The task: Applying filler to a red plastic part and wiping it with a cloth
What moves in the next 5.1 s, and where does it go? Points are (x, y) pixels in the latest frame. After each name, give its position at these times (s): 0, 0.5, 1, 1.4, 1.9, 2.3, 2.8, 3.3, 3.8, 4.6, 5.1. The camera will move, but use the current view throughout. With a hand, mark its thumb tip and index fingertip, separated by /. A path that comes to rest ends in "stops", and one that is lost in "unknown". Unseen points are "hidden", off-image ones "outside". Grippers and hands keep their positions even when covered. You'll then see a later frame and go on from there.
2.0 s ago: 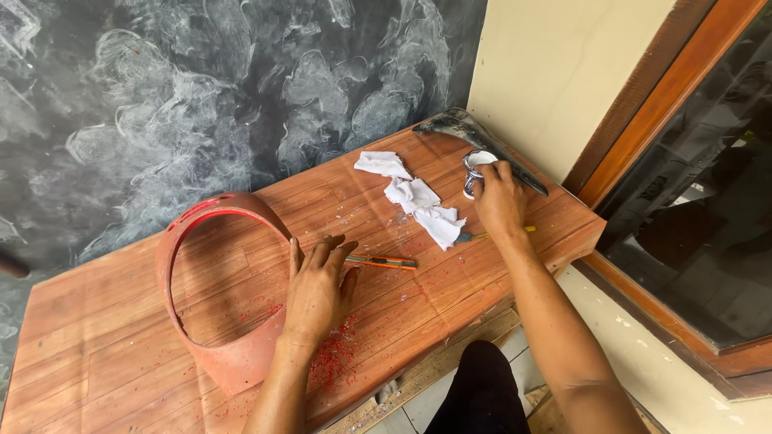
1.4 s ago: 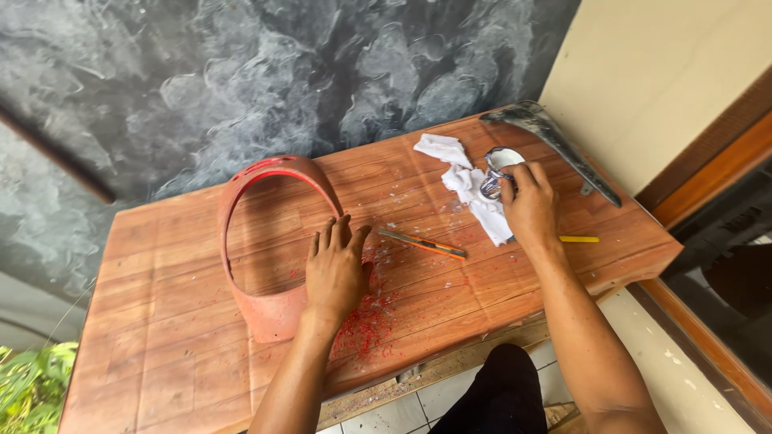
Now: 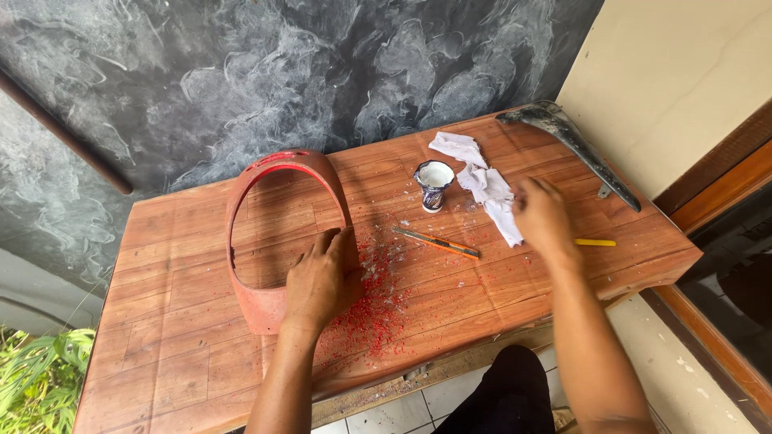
red plastic oval-ring cover: (291, 240) (296, 232) (297, 234) (295, 234) (295, 234) (293, 234) (293, 232) (299, 226) (301, 222) (308, 220) (309, 219)
yellow toothbrush: (589, 242) (582, 237) (581, 218) (461, 168) (433, 178) (434, 173) (435, 164) (446, 171) (436, 186) (332, 261) (332, 281)
left hand: (358, 273)/(346, 232) (360, 275)/(354, 234) (360, 273)/(354, 233) (359, 272)/(351, 238) (359, 269)/(352, 237) (357, 269)/(351, 237) (358, 283)/(339, 242) (354, 299)/(340, 231) (350, 294)/(339, 236) (338, 301)/(321, 250) (344, 296)/(326, 248)
right hand: (519, 203)/(515, 194) (554, 242)/(550, 234) (580, 226)/(575, 215) (486, 174)/(464, 155) (449, 166)/(446, 168) (444, 170)/(442, 171) (470, 164)/(469, 166) (473, 174)/(471, 174) (475, 186)/(468, 182) (387, 254)/(379, 250) (395, 269)/(389, 270)

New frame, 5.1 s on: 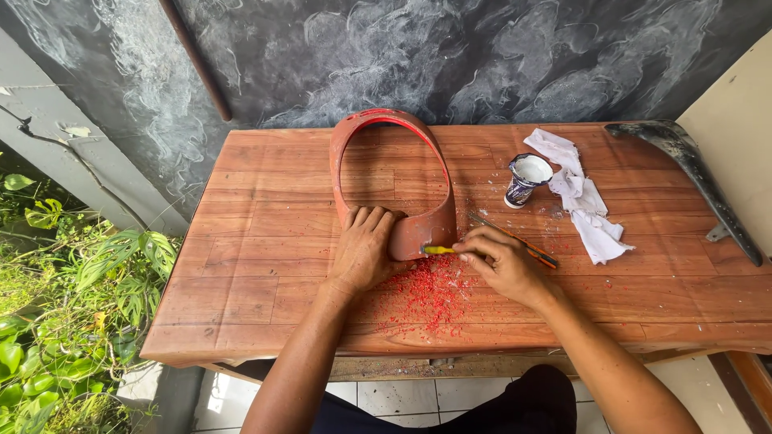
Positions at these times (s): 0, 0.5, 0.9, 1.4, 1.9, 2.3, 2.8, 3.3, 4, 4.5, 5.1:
red plastic oval-ring cover: (392, 184) (394, 185) (393, 174) (392, 157) (392, 156) (392, 164) (392, 169) (391, 180) stops
yellow toothbrush: (449, 250) (438, 256) (458, 228) (452, 226) (427, 239) (438, 216) (415, 231) (432, 231) (443, 235) (438, 243) (432, 240)
left hand: (408, 267)/(402, 217) (409, 267)/(403, 219) (406, 258)/(391, 211) (415, 243)/(387, 207) (418, 242)/(390, 206) (419, 246)/(393, 209) (420, 252)/(397, 206) (413, 262)/(400, 206) (418, 267)/(397, 219) stops
right hand: (468, 254)/(462, 254) (455, 259)/(452, 260) (468, 239)/(467, 240) (463, 241)/(462, 240) (445, 252)/(440, 251) (452, 230)/(448, 229) (433, 248)/(429, 246) (445, 245)/(441, 245) (457, 248)/(452, 247) (454, 252)/(451, 253) (449, 251)/(445, 251)

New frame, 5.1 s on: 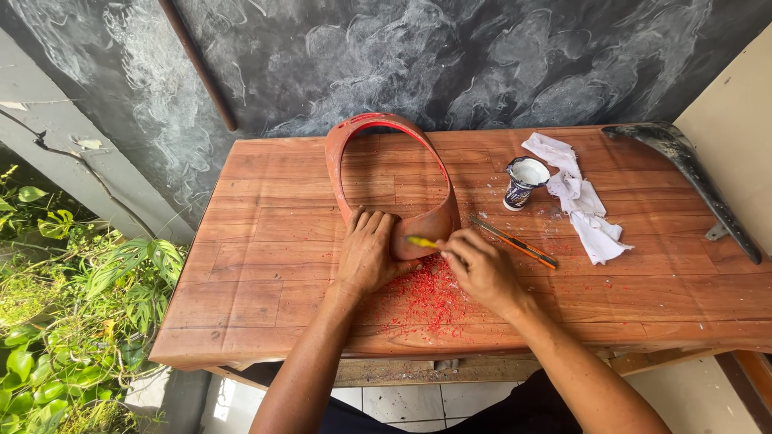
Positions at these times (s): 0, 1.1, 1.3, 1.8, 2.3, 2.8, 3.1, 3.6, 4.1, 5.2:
yellow toothbrush: (432, 244) (447, 249) (428, 255) (438, 254) (451, 241) (453, 238) (459, 225) (453, 221) (425, 225) (438, 218)
right hand: (449, 254)/(445, 255) (464, 256)/(459, 256) (448, 260)/(444, 260) (455, 259)/(452, 259) (468, 249)/(465, 249) (471, 249)/(468, 248) (476, 238)/(473, 238) (468, 233)/(467, 232) (448, 234)/(440, 232) (453, 227)/(450, 226)

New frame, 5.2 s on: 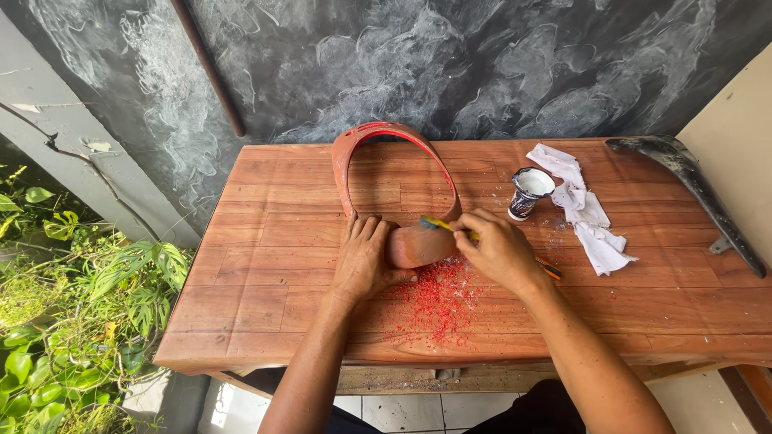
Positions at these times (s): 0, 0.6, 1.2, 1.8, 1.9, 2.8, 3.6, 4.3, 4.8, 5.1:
red plastic oval-ring cover: (397, 193) (399, 192) (403, 193) (395, 191) (388, 193) (383, 192) (380, 191) stops
yellow toothbrush: (445, 225) (459, 232) (455, 238) (466, 221) (455, 235) (448, 242) (440, 241) (438, 235) (426, 244) (421, 239)
left hand: (413, 279)/(395, 229) (399, 244)/(396, 231) (400, 277)/(398, 227) (403, 281)/(397, 232) (405, 277)/(392, 232) (401, 277)/(388, 230) (395, 279)/(388, 231) stops
right hand: (460, 235)/(456, 234) (466, 248)/(463, 246) (465, 255)/(460, 253) (471, 237)/(467, 233) (463, 253)/(456, 249) (452, 264)/(449, 259) (451, 248)/(448, 248) (456, 246)/(447, 244) (445, 255)/(436, 252) (439, 250)/(427, 244)

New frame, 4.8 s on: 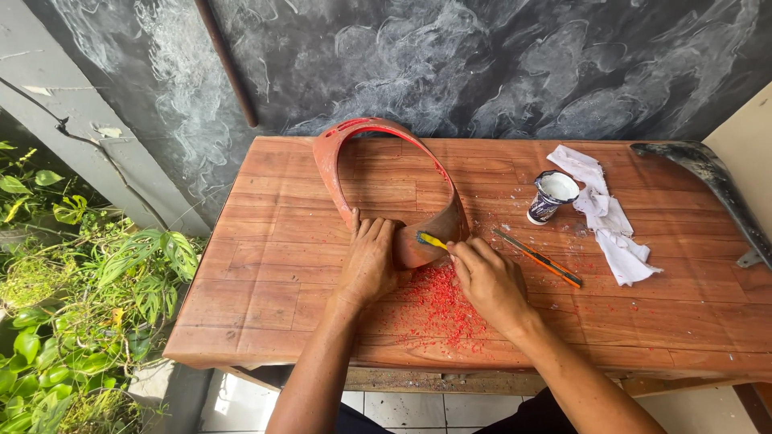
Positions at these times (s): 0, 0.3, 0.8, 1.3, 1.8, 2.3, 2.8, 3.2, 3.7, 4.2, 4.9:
yellow toothbrush: (442, 245) (437, 239) (445, 227) (453, 221) (454, 234) (448, 244) (435, 259) (448, 253) (440, 260) (444, 258) (473, 246)
right hand: (461, 257)/(451, 253) (455, 251)/(442, 245) (460, 239)/(451, 236) (468, 233)/(462, 231) (472, 247)/(463, 243) (465, 255)/(457, 254) (453, 266)/(445, 266) (467, 261)/(459, 259) (460, 266)/(452, 265) (463, 261)/(456, 261) (492, 253)/(487, 251)

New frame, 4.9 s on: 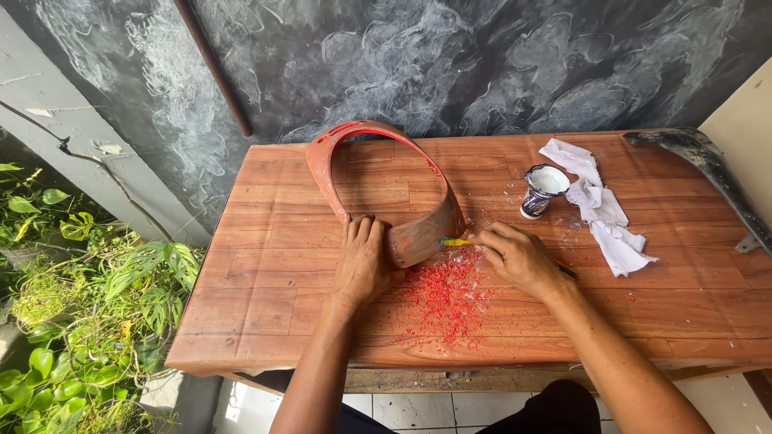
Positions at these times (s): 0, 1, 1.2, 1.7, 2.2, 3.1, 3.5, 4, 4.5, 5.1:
yellow toothbrush: (464, 242) (440, 236) (436, 243) (433, 241) (420, 238) (423, 239) (442, 236) (422, 253) (443, 255) (466, 245)
right hand: (483, 249)/(479, 247) (452, 247)/(447, 247) (453, 257)/(446, 255) (449, 253)/(440, 247) (438, 251)/(430, 246) (441, 253)/(431, 246) (455, 248)/(447, 242) (437, 264)/(430, 260) (462, 260)/(453, 260) (486, 251)/(479, 250)

